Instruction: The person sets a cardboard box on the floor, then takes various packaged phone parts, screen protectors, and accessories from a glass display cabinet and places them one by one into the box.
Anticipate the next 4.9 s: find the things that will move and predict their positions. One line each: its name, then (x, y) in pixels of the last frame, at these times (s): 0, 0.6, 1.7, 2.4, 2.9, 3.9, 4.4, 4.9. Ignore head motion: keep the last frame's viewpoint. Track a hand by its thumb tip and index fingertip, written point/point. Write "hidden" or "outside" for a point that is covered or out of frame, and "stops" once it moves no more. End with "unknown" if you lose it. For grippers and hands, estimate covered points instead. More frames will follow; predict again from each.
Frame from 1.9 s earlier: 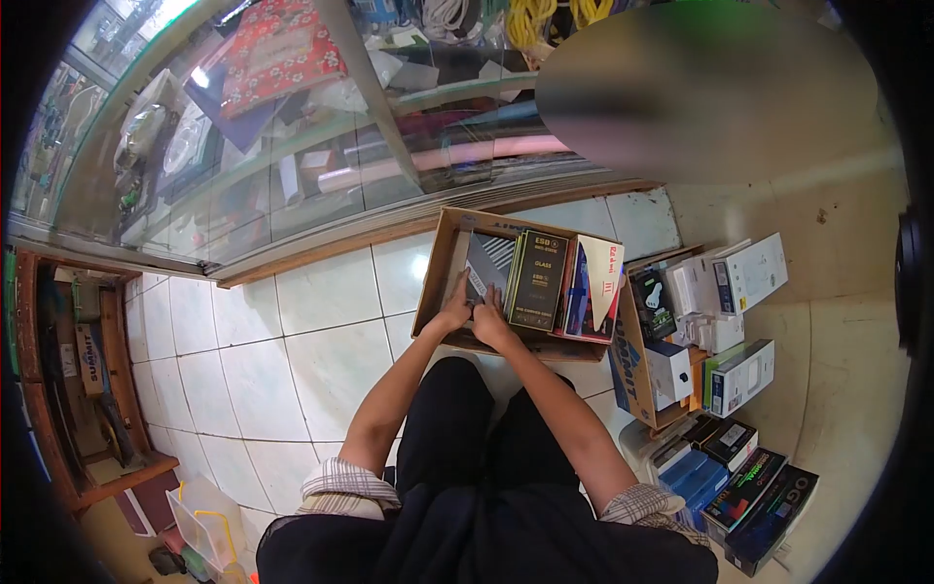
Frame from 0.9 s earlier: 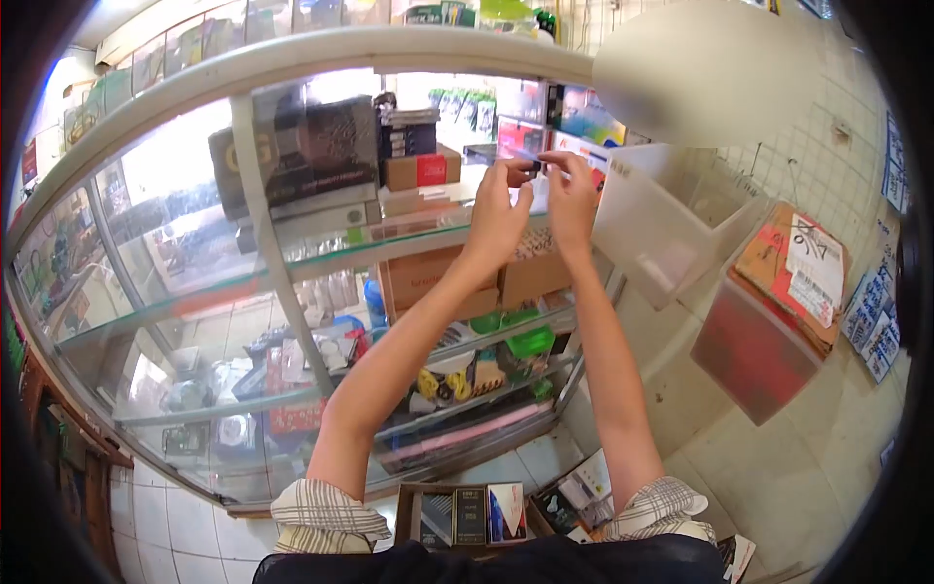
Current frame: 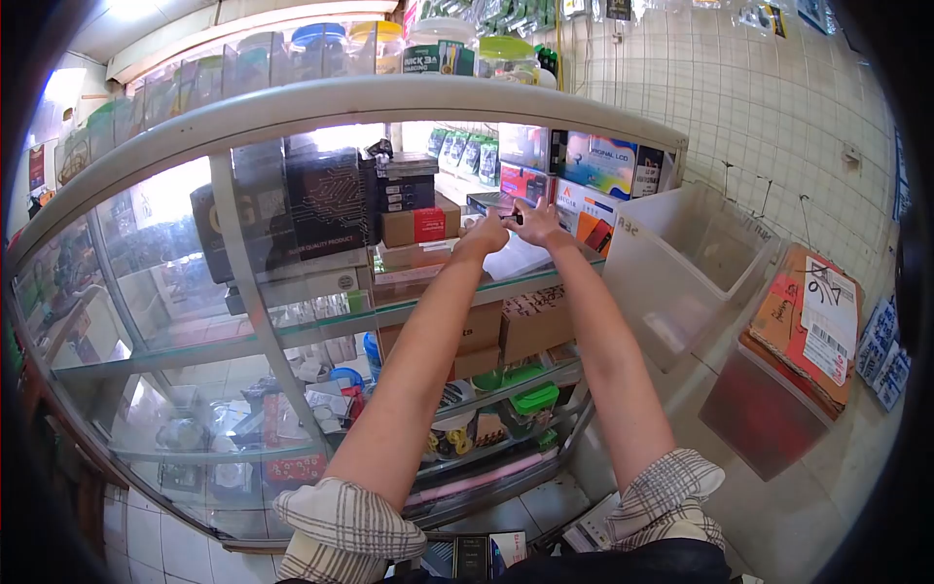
black box with silver diagonal stripes: (492, 206) (490, 220) (453, 563) (435, 560) stops
sliding glass cabinet door: (233, 358) (233, 358) (233, 358) (233, 358) (233, 358) (249, 458) stops
left hand: (505, 231)/(490, 213) (512, 229)/(481, 223) outside/(421, 567) (426, 576)/(415, 561) outside/(413, 563) (395, 453)/(405, 435) (379, 455)/(389, 440) (374, 461)/(381, 446)
right hand: (500, 227)/(514, 203) (511, 243)/(513, 229) outside outside/(438, 576) (441, 580)/(439, 571) (392, 482)/(413, 452) (376, 488)/(397, 457) (376, 492)/(390, 459)

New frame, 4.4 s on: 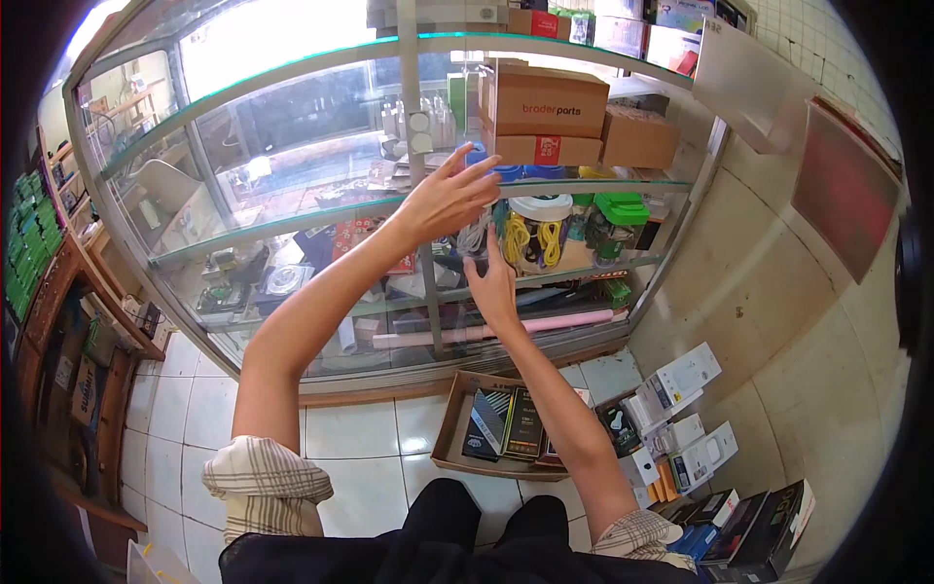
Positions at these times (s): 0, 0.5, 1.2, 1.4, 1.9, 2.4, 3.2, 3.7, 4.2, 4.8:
sliding glass cabinet door: (321, 204) (318, 211) (287, 214) stops
black OG box with paper label: outside outside outside outside outside outside (599, 310) (582, 406) stops
left hand: (480, 210)/(495, 190) (473, 216)/(486, 193) (484, 179)/(501, 136) (530, 41)/outside outside outside (569, 308)/(529, 266) (564, 380)/(542, 367) (569, 398)/(541, 384) (575, 402)/(560, 381)
right hand: (466, 259)/(495, 223) (463, 268)/(484, 231) (492, 205)/(510, 159) (561, 53)/(576, 13) outside outside (610, 370)/(655, 321) (560, 448)/(570, 433) (596, 422)/(619, 399) (587, 418)/(609, 396)

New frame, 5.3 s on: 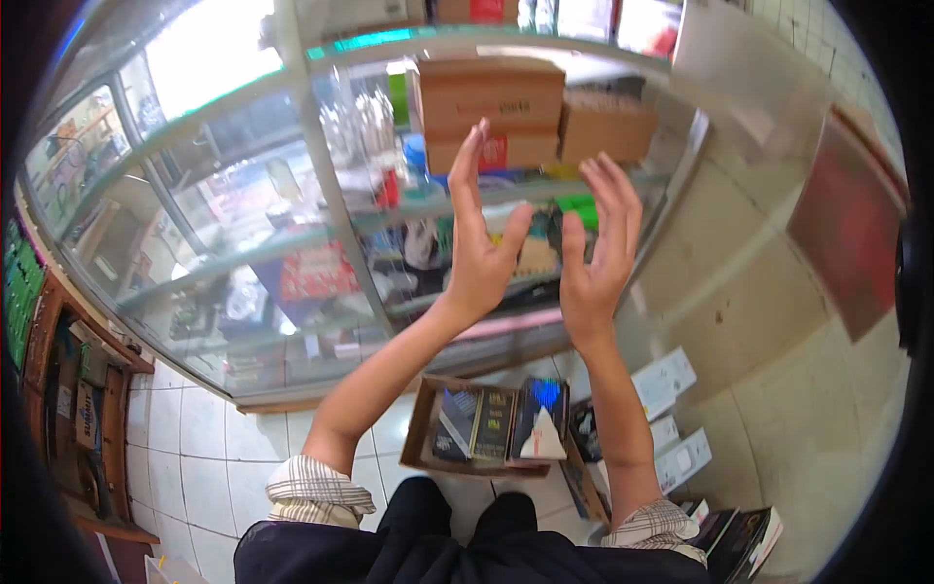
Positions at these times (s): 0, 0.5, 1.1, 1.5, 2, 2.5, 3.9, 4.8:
white box with purple phone picture: hidden outside outside outside (545, 317) (471, 434) (494, 425) (494, 425)
silver box with black phone picture: (365, 13) (365, 13) (365, 13) (365, 13) (365, 13) (365, 13) (365, 13) (414, 1)
left hand: (532, 207)/(475, 130) outside outside outside (524, 340)/(476, 271) (460, 430)/(441, 411) (443, 158)/(352, 71) (454, 19)/outside
right hand: (570, 214)/(586, 170) outside outside outside (585, 364)/(623, 323) (462, 466)/(492, 449) (545, 166)/(565, 104) (494, 20)/outside

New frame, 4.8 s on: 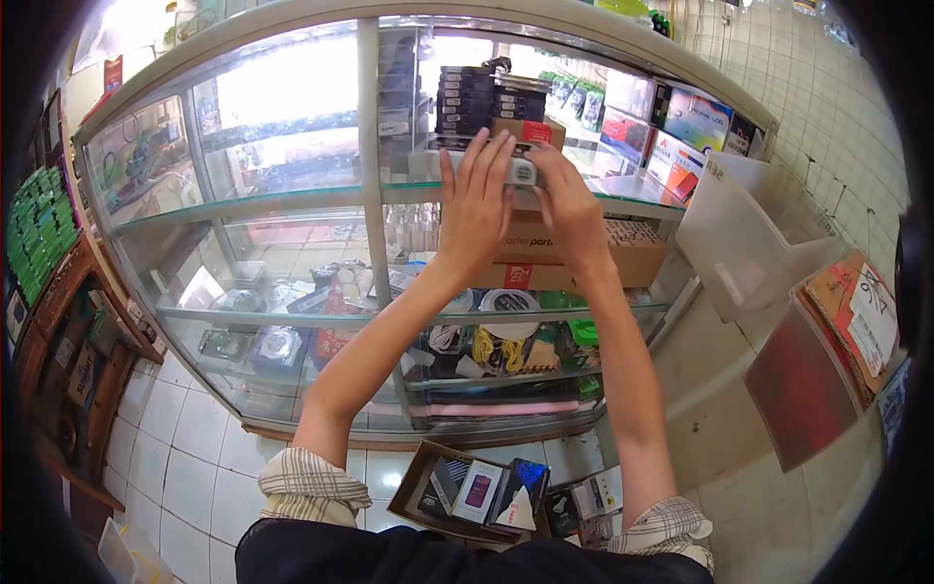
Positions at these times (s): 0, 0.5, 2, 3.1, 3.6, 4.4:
silver box with black phone picture: (479, 164) (567, 324) (478, 487) stops
flat brown box with ring logo: hidden (453, 175) hidden (445, 152) (478, 155) (514, 450)
left hand: (507, 186)/(505, 139) (549, 322)/(567, 316) (470, 493)/(466, 472) (468, 162)/(457, 125) (486, 170)/(487, 156) (497, 453)/(511, 452)
right hand: (539, 190)/(534, 156) (620, 396)/(644, 340) (471, 506)/(483, 487) (469, 159)/(467, 136) (499, 179)/(508, 148) (539, 480)/(547, 458)

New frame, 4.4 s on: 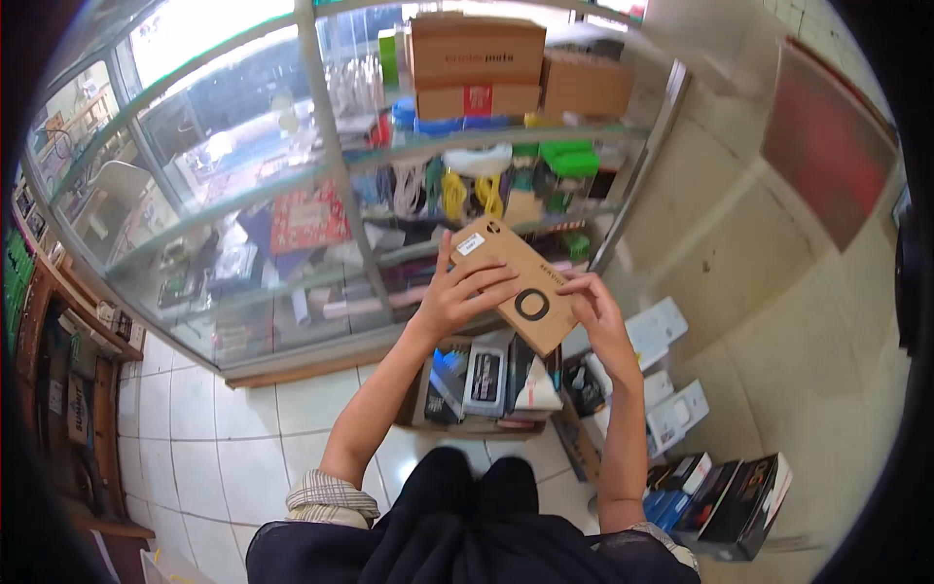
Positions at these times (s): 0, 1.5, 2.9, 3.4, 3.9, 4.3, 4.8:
flat brown box with ring logo: (518, 283) (483, 363) (488, 370) stops
black sunglasses: outside outside outside outside outside outside (542, 45)
left hand: (499, 293)/(516, 284) (479, 350)/(464, 317) outside outside outside outside (563, 51)/(520, 6)
right hand: (561, 307)/(563, 284) (482, 388)/(483, 357) outside outside outside outside (581, 94)/(588, 84)

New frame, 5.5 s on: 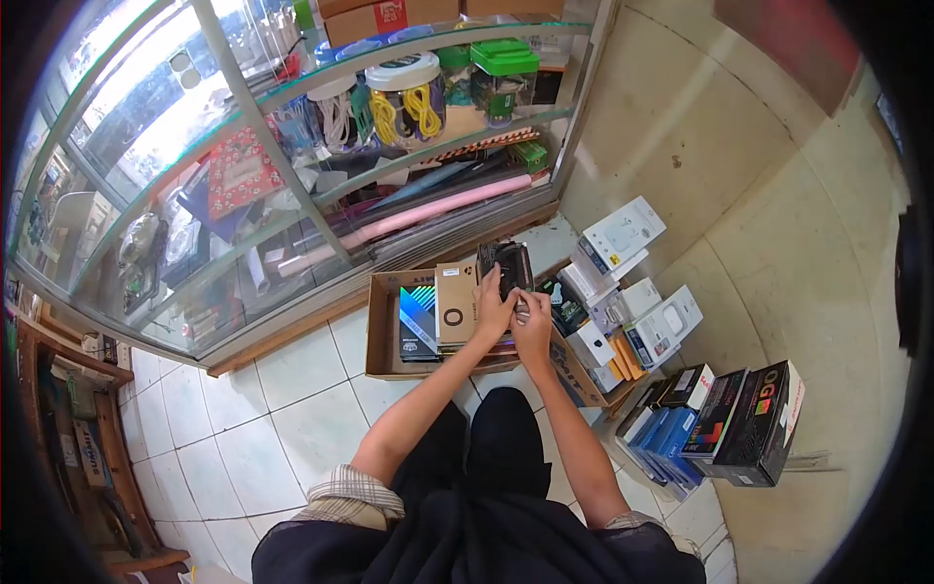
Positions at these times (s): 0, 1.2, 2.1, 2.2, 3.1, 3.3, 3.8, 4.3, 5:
black OG Plus screen protector pack: hidden outside outside outside outside (461, 75) (426, 312) (455, 297) (455, 302)
right hand: (510, 309)/(520, 289) outside outside outside outside (526, 167)/(554, 134) (447, 355)/(450, 331) (457, 359)/(461, 323) (459, 362)/(454, 327)

